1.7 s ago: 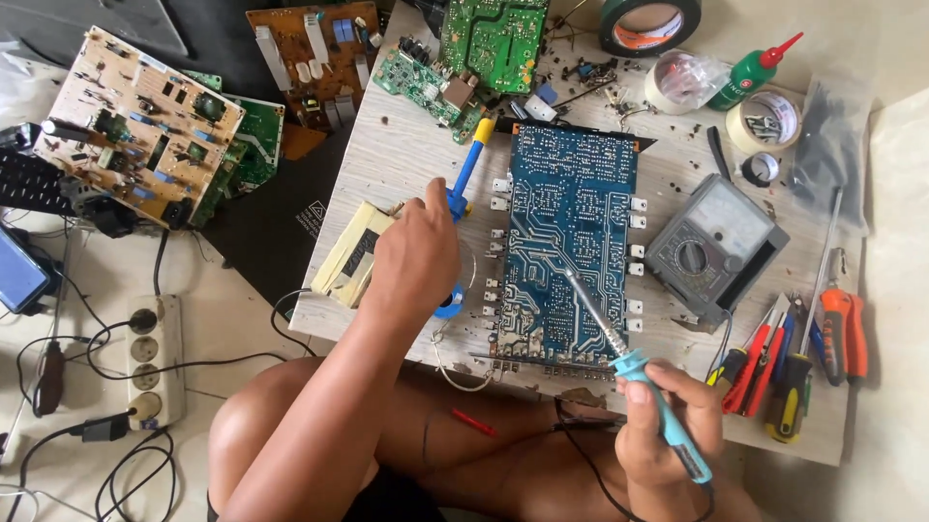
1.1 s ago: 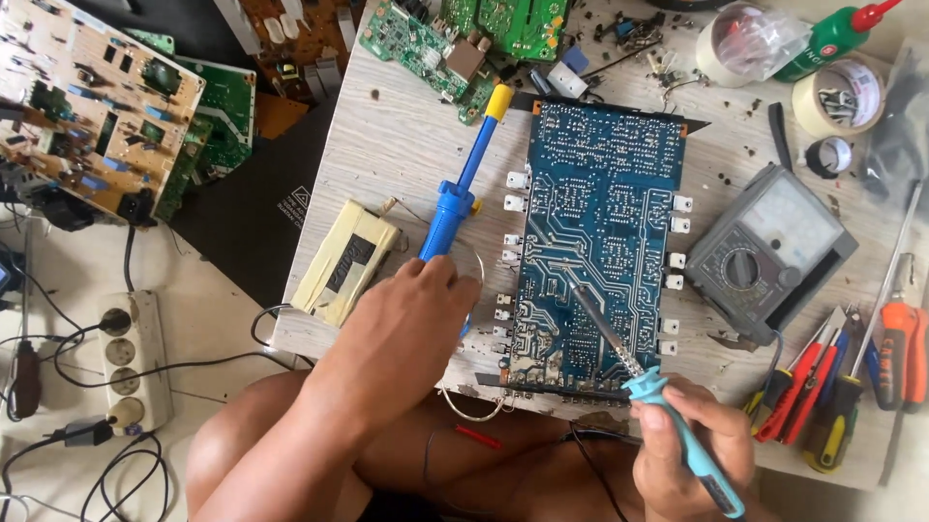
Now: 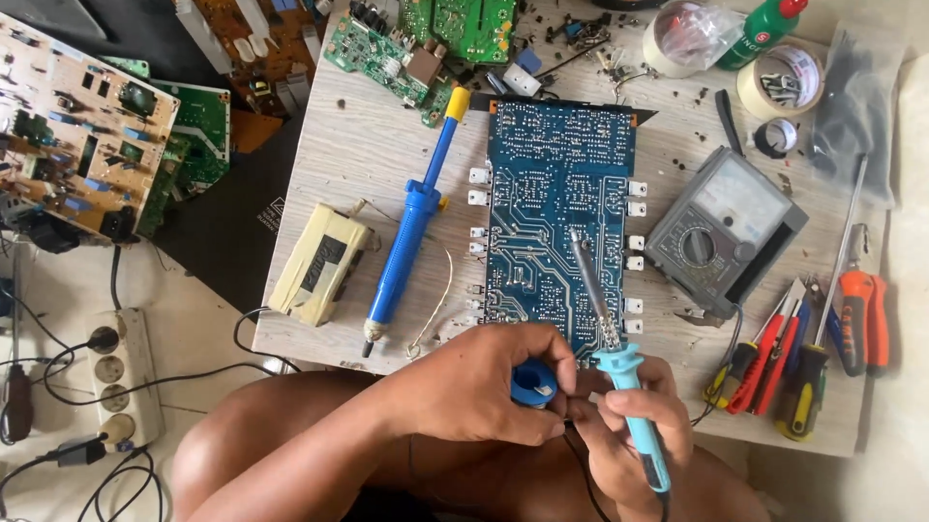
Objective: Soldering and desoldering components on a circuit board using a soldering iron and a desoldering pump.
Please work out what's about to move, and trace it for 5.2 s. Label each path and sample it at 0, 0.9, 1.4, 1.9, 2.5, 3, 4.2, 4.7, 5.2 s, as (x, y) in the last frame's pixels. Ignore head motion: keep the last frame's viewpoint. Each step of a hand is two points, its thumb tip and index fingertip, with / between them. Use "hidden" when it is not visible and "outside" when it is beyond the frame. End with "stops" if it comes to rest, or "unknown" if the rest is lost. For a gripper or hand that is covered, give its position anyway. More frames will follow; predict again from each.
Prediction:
light blue soldering iron: (621, 370) (620, 368) (593, 368) (589, 365) (594, 367) (593, 370) (599, 377) stops
blue solder wire spool: (533, 384) (454, 264) (461, 266) (462, 266) (465, 265) (463, 266) (471, 278) stops
left hand: (553, 425)/(565, 392) (467, 280)/(459, 250) (471, 284)/(464, 248) (468, 284)/(463, 247) (469, 285)/(466, 247) (468, 285)/(463, 246) (474, 295)/(473, 257) stops
right hand: (574, 405)/(611, 404) (631, 394)/(632, 372) (602, 382)/(612, 367) (595, 380)/(603, 365) (604, 385)/(614, 370) (604, 385)/(611, 373) (611, 393)/(620, 378) stops

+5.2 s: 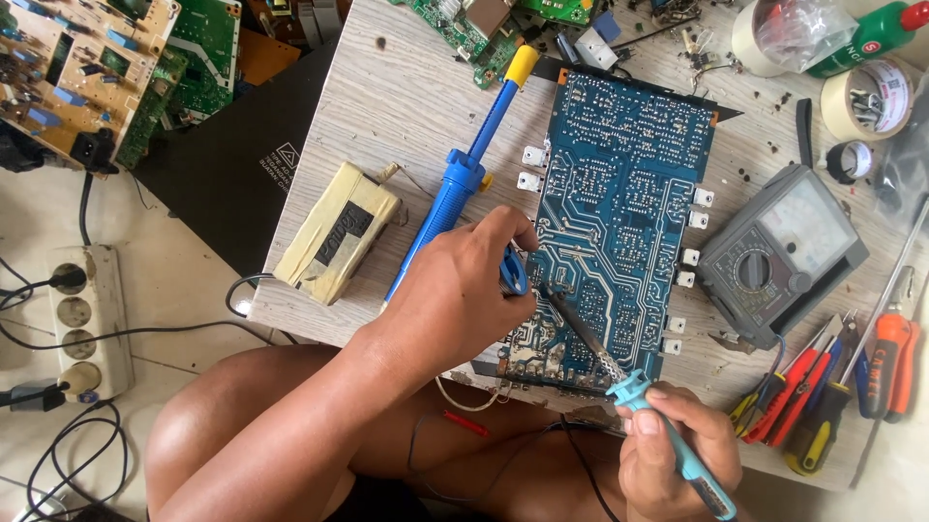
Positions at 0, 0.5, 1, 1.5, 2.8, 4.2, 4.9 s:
left hand: (518, 293)/(524, 249) (519, 298)/(528, 252) (519, 290)/(525, 243) (517, 295)/(525, 247) (516, 298)/(527, 244) (516, 281)/(527, 219) (518, 278)/(528, 220)

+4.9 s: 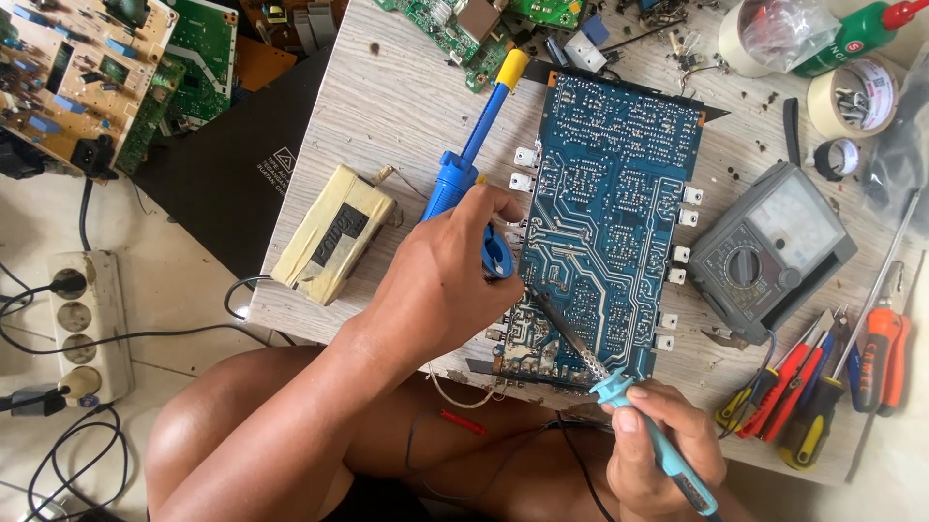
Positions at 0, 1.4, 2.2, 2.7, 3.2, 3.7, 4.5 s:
light blue soldering iron: (618, 394) (671, 374) (685, 371) (660, 368) (655, 364) stops
blue solder wire spool: (496, 255) (558, 374) (478, 267) (478, 264) (479, 265) (479, 262) (483, 269)
left hand: (511, 276)/(520, 219) (576, 422)/(596, 335) (490, 281)/(497, 239) stops
right hand: (630, 414)/(637, 399) (605, 403)/(657, 423) (712, 392)/(711, 373) (686, 391)/(684, 368) (682, 386)/(680, 362) stops

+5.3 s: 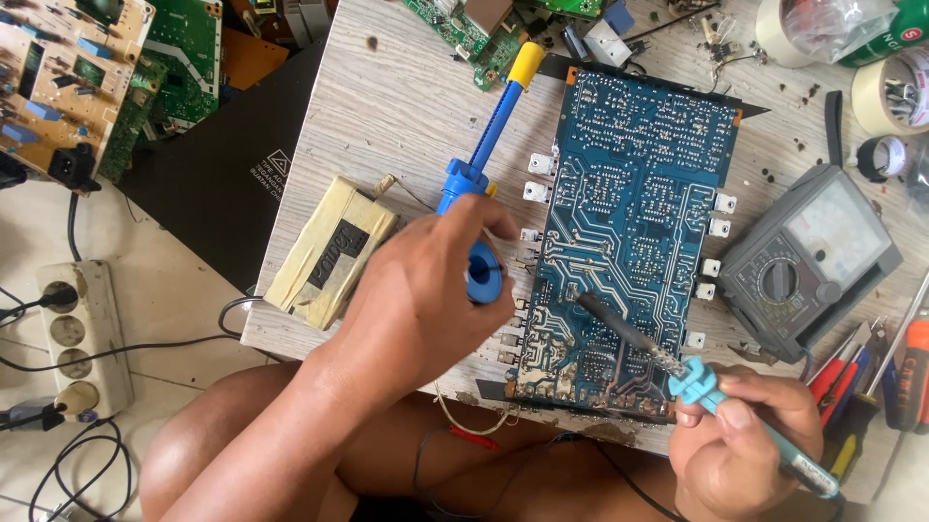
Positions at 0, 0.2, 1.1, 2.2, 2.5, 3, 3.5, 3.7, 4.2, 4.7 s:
light blue soldering iron: (701, 389) (699, 387) (690, 381) (722, 404) (624, 408) (724, 383) (694, 376) (688, 374) (684, 370) (703, 376)
blue solder wire spool: (483, 273) (414, 213) (500, 291) (478, 258) (360, 197) (496, 280) (511, 290) (512, 287) (513, 288) (506, 279)
left hand: (500, 288)/(506, 239) (465, 221)/(435, 164) (508, 307)/(528, 254) (503, 268)/(505, 209) (432, 197)/(376, 133) (509, 295)/(528, 240) (519, 303)/(536, 249) (518, 302)/(536, 250) (520, 299)/(537, 250) (519, 290)/(537, 227)

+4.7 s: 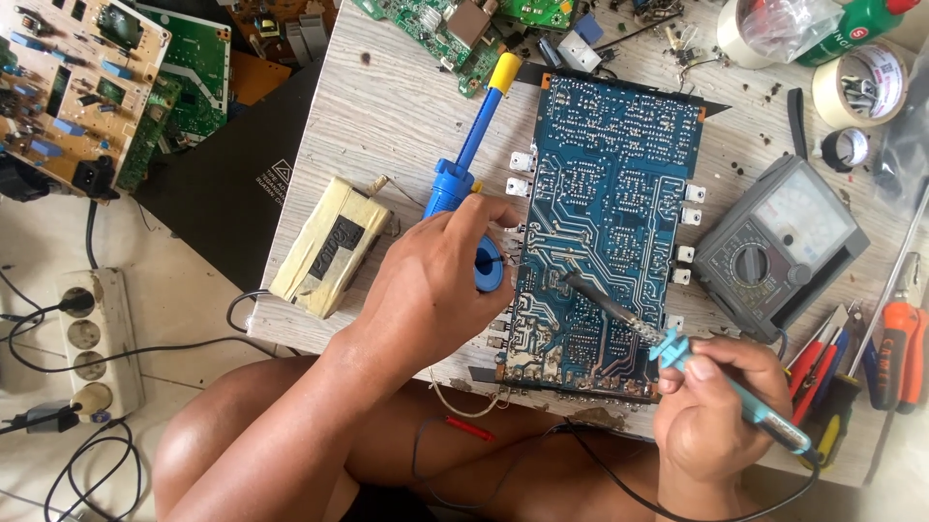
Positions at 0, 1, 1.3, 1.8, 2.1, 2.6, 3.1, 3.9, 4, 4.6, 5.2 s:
light blue soldering iron: (678, 355) (872, 360) outside outside outside outside hidden outside outside outside outside
blue solder wire spool: (488, 265) (485, 230) (477, 232) (527, 276) (794, 413) (726, 393) stops
left hand: (500, 276)/(513, 217) (512, 253)/(506, 192) (503, 258)/(497, 196) (558, 321)/(561, 260) (770, 453)/(830, 399) outside unknown
right hand: (700, 366)/(706, 353) (910, 411)/(908, 386) outside outside outside outside outside (777, 379)/(826, 352) (774, 380)/(830, 357) (782, 381)/(821, 358) (757, 424)/(783, 412)

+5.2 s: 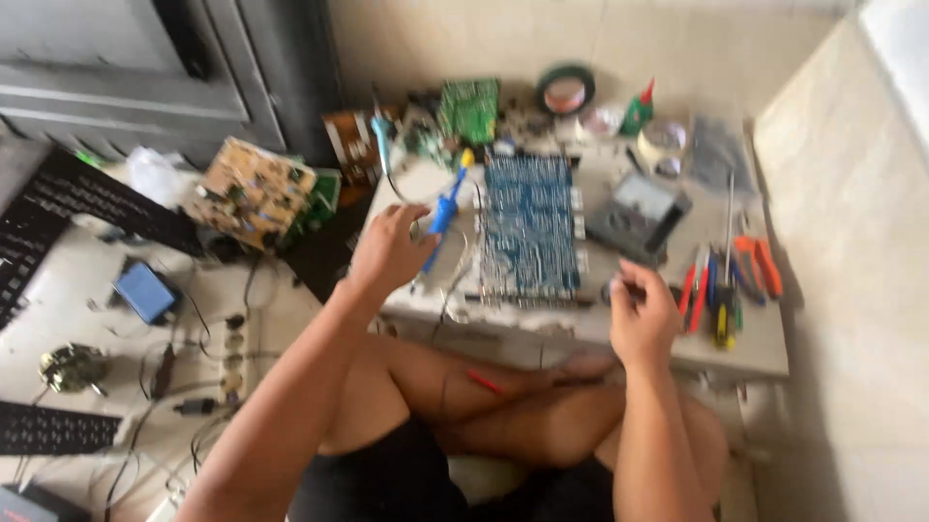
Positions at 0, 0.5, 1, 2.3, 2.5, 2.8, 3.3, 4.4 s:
blue solder wire spool: (624, 293) (621, 289) (645, 278) hidden hidden hidden (574, 270) hidden
large blue and red circuit board: (528, 229) (528, 229) (528, 229) (529, 234) (534, 233) (545, 231) (571, 195) (596, 285)
left hand: (430, 244)/(426, 217) (445, 289)/(448, 263) (440, 281)/(434, 268) (477, 313)/(461, 290) (467, 298)/(465, 299) (477, 297)/(466, 300) (445, 260)/(445, 252) (445, 273)/(432, 250)
right hand: (618, 285)/(624, 270) (614, 299)/(617, 276) (632, 283)/(640, 262) (531, 167)/(532, 158) (520, 148)/(523, 142) (529, 145)/(536, 146) (631, 79)/(634, 83) (751, 344)/(754, 307)

